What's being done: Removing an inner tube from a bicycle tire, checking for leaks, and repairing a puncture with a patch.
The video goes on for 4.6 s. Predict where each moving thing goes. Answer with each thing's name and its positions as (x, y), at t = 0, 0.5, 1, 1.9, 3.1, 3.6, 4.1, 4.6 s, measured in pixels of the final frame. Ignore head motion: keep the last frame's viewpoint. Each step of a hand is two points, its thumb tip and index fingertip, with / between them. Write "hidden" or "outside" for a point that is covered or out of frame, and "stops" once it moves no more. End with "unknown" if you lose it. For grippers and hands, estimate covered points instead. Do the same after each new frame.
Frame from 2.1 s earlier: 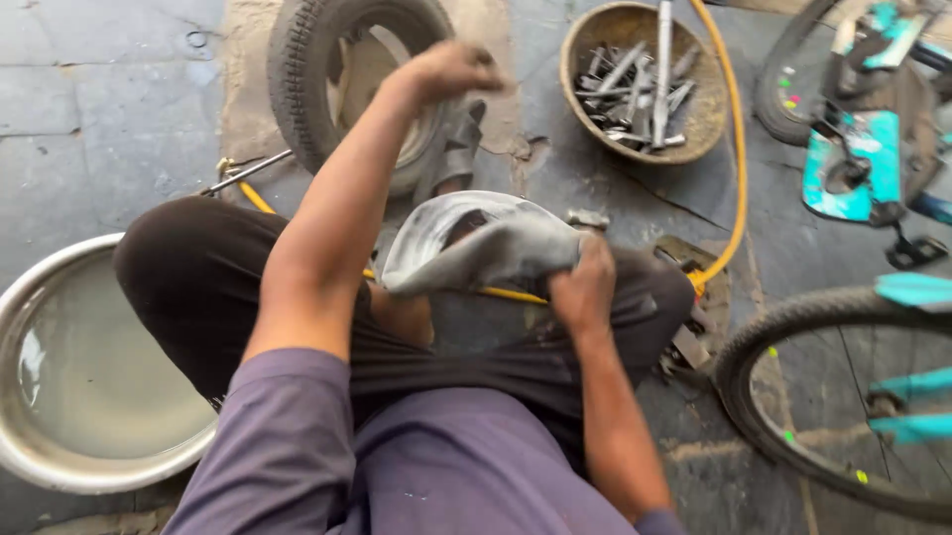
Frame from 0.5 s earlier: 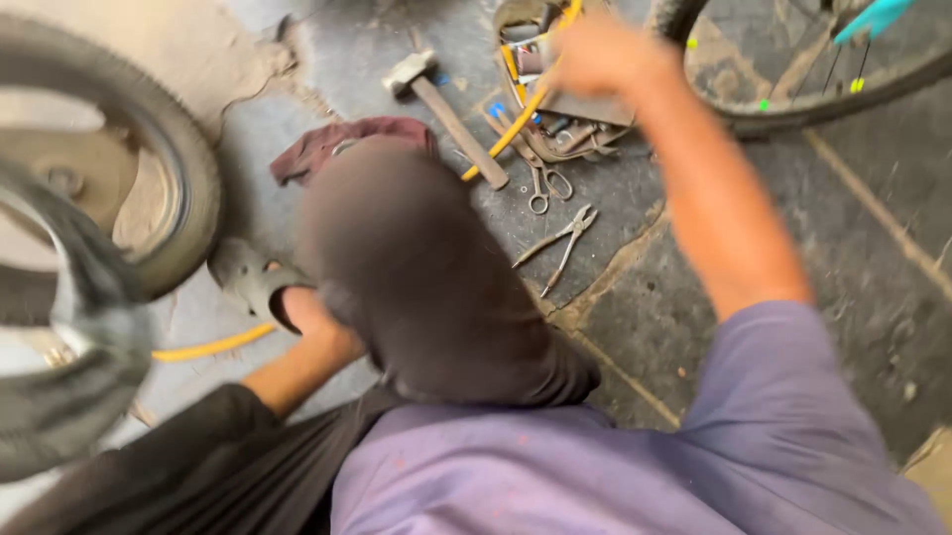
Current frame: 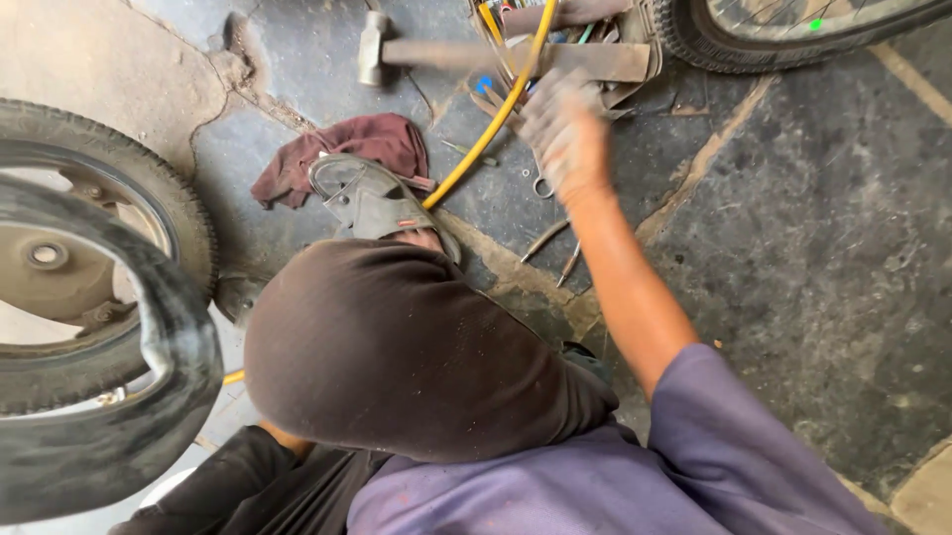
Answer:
grey rubber inner tube: (126, 379) (84, 387) (38, 396) outside (87, 415) (11, 398) (57, 382) outside
wooden-handled hammer: (416, 52) (377, 49) stops
maroon rag: (342, 149) (343, 179) (339, 150) (321, 29) stops
thin greenish valve tool: (469, 153) (469, 153) (469, 153) hidden outside outside hidden hidden
right hand: (555, 100)/(544, 93) (394, 176)/(404, 147) unknown

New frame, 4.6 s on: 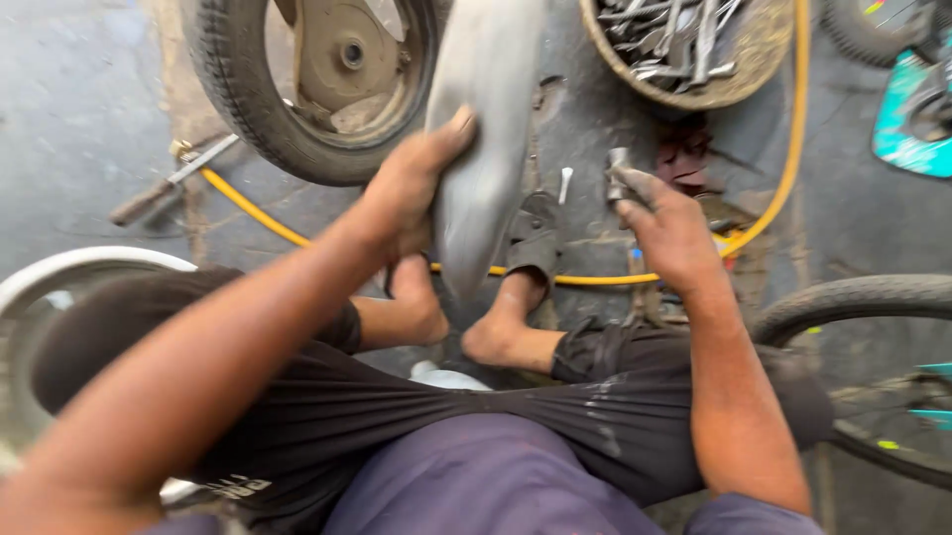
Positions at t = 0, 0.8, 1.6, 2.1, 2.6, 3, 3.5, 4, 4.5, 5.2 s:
grey rubber inner tube: (483, 141) (469, 242) (472, 244) (468, 238) (454, 232) (455, 240) (461, 244) (472, 258) (477, 254) (486, 266)
thin greenish valve tool: hidden (566, 249) (556, 247) (583, 249) (584, 240) (558, 239) (549, 238) (535, 261) hidden hidden
left hand: (474, 118)/(508, 137) (434, 217)/(500, 233) (443, 219)/(505, 239) (432, 222)/(493, 244) (426, 210)/(474, 218) (436, 215)/(478, 214) (448, 214)/(490, 222) (467, 213)/(495, 229) (477, 211)/(493, 228) (494, 230)/(505, 252)
right hand: (628, 203)/(631, 167) (559, 271)/(555, 246) (554, 273)/(546, 249) (550, 258)/(560, 241) (559, 247)/(567, 233) (569, 236)/(573, 242) (566, 238)/(568, 242) (532, 259)/(540, 244) (525, 240)/(521, 245) (516, 269)/(506, 251)

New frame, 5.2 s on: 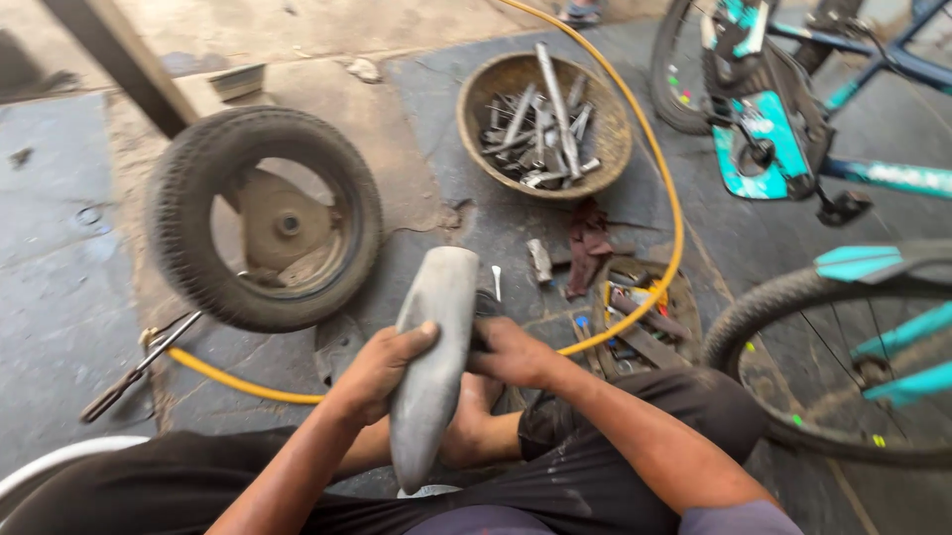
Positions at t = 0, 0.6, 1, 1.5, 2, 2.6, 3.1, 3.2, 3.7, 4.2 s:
grey rubber inner tube: (434, 361) (423, 356) (425, 357) (427, 358) (428, 364) (415, 357) (415, 354) (416, 356) (409, 354) (425, 357)
left hand: (431, 328)/(450, 344) (415, 320)/(432, 333) (414, 323)/(432, 341) (420, 324)/(437, 339) (416, 325)/(432, 338) (404, 322)/(421, 342) (402, 313)/(423, 332) (406, 317)/(423, 336) (396, 317)/(414, 339) (422, 337)/(433, 352)
right hand: (464, 357)/(453, 344) (467, 357)/(471, 343) (456, 361)/(449, 359) (458, 358)/(447, 356) (458, 352)/(445, 346) (460, 347)/(453, 344) (465, 347)/(467, 343) (463, 347)/(461, 341) (459, 354)/(463, 338) (457, 370)/(455, 373)

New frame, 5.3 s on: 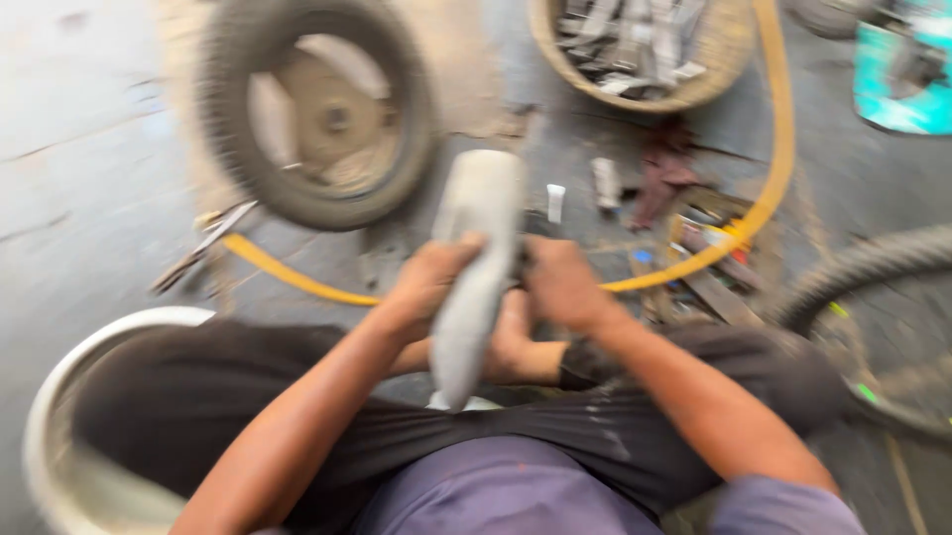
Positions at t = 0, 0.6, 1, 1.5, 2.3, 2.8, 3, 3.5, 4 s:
grey rubber inner tube: (476, 275) (474, 260) (484, 263) (478, 276) (466, 261) (467, 244) (452, 254) (464, 266) (509, 268)
left hand: (480, 242)/(495, 265) (471, 201)/(500, 219) (492, 225)/(517, 235) (493, 236)/(512, 247) (472, 235)/(494, 246) (460, 230)/(482, 242) (449, 220)/(474, 236) (464, 238)/(486, 253) (496, 241)/(508, 254)
right hand: (521, 274)/(512, 269) (515, 241)/(524, 237) (528, 252)/(533, 252) (532, 252)/(538, 256) (507, 266)/(499, 259) (499, 266)/(495, 249) (504, 262)/(505, 257) (489, 273)/(478, 272) (544, 279)/(538, 259)

